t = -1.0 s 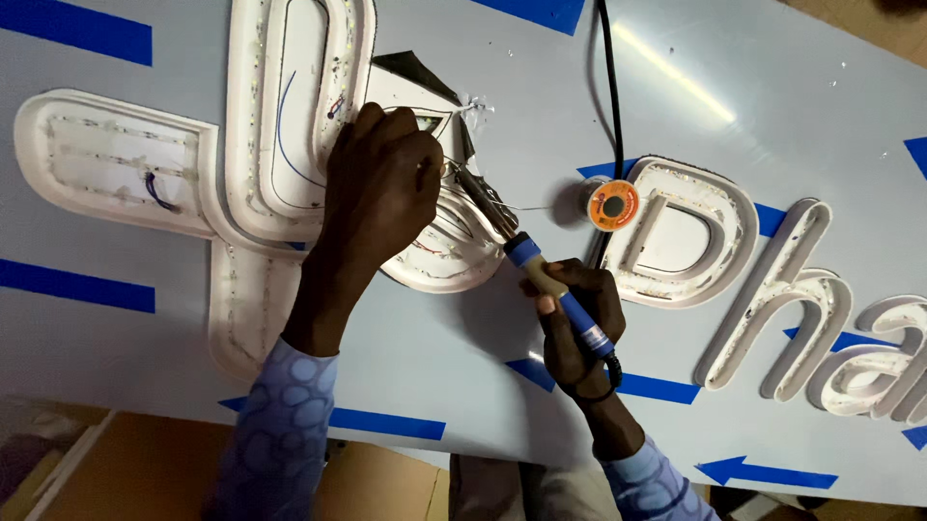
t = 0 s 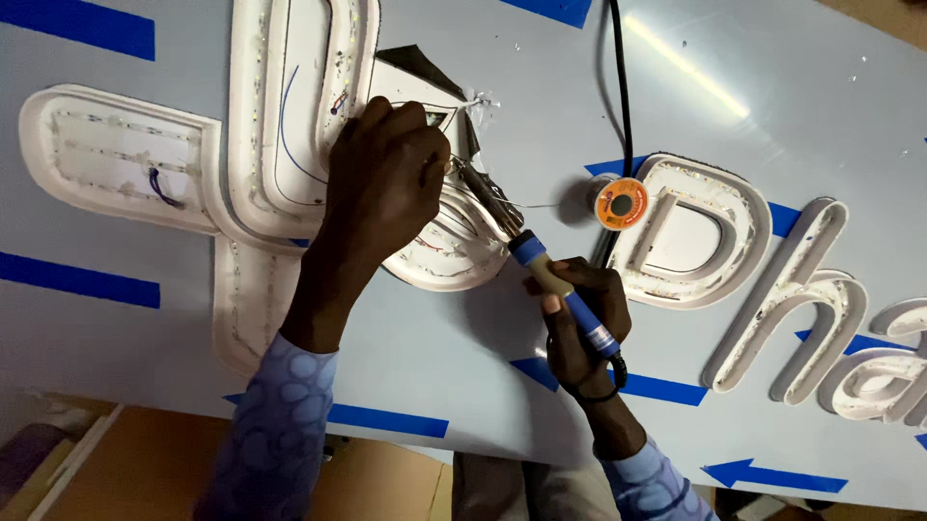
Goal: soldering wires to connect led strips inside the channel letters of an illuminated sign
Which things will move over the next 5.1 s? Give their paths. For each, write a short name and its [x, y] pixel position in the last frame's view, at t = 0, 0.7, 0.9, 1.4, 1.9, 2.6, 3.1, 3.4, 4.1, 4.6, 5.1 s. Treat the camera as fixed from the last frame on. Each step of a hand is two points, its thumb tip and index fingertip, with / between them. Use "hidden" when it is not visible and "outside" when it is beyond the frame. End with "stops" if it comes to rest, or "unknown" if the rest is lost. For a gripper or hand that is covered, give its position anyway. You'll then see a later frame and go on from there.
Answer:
blue and tan soldering iron: [535, 258] [539, 257] [535, 256] [535, 257] [546, 259] [577, 254] [622, 240] [640, 240] [656, 239] [635, 249] [612, 246]
left hand: [440, 164]/[432, 169] [431, 159]/[432, 164] [430, 159]/[431, 167] [429, 154]/[429, 168] [429, 162]/[432, 169] [425, 156]/[430, 171] [431, 149]/[429, 165] [421, 159]/[428, 168] [437, 162]/[430, 164] [434, 167]/[435, 161] [432, 158]/[428, 163]
right hand: [550, 292]/[556, 271] [559, 300]/[565, 277] [556, 298]/[560, 274] [556, 300]/[561, 275] [569, 302]/[576, 278] [606, 309]/[613, 281] [648, 298]/[652, 265] [668, 300]/[673, 264] [689, 289]/[696, 262] [670, 302]/[676, 273] [636, 297]/[640, 262]

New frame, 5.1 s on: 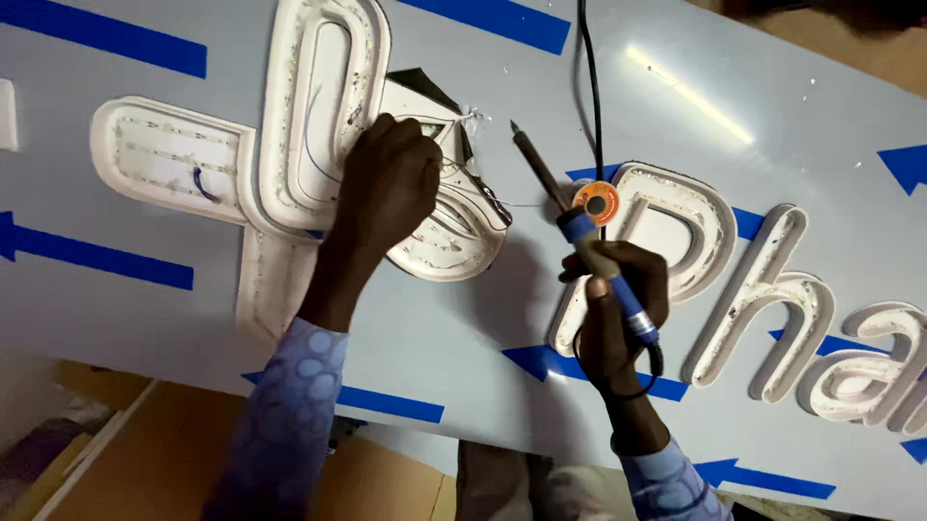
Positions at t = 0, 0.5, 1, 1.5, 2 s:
blue and tan soldering iron: [582, 234] [603, 193] [555, 196] [492, 206] [488, 208]
left hand: [434, 162]/[430, 166] [422, 159]/[431, 151] [312, 167]/[319, 142] [299, 153]/[295, 122] [319, 121]/[314, 117]
right hand: [600, 277]/[608, 250] [582, 260]/[578, 219] [506, 239]/[496, 243] [458, 254]/[444, 259] [459, 262]/[448, 269]

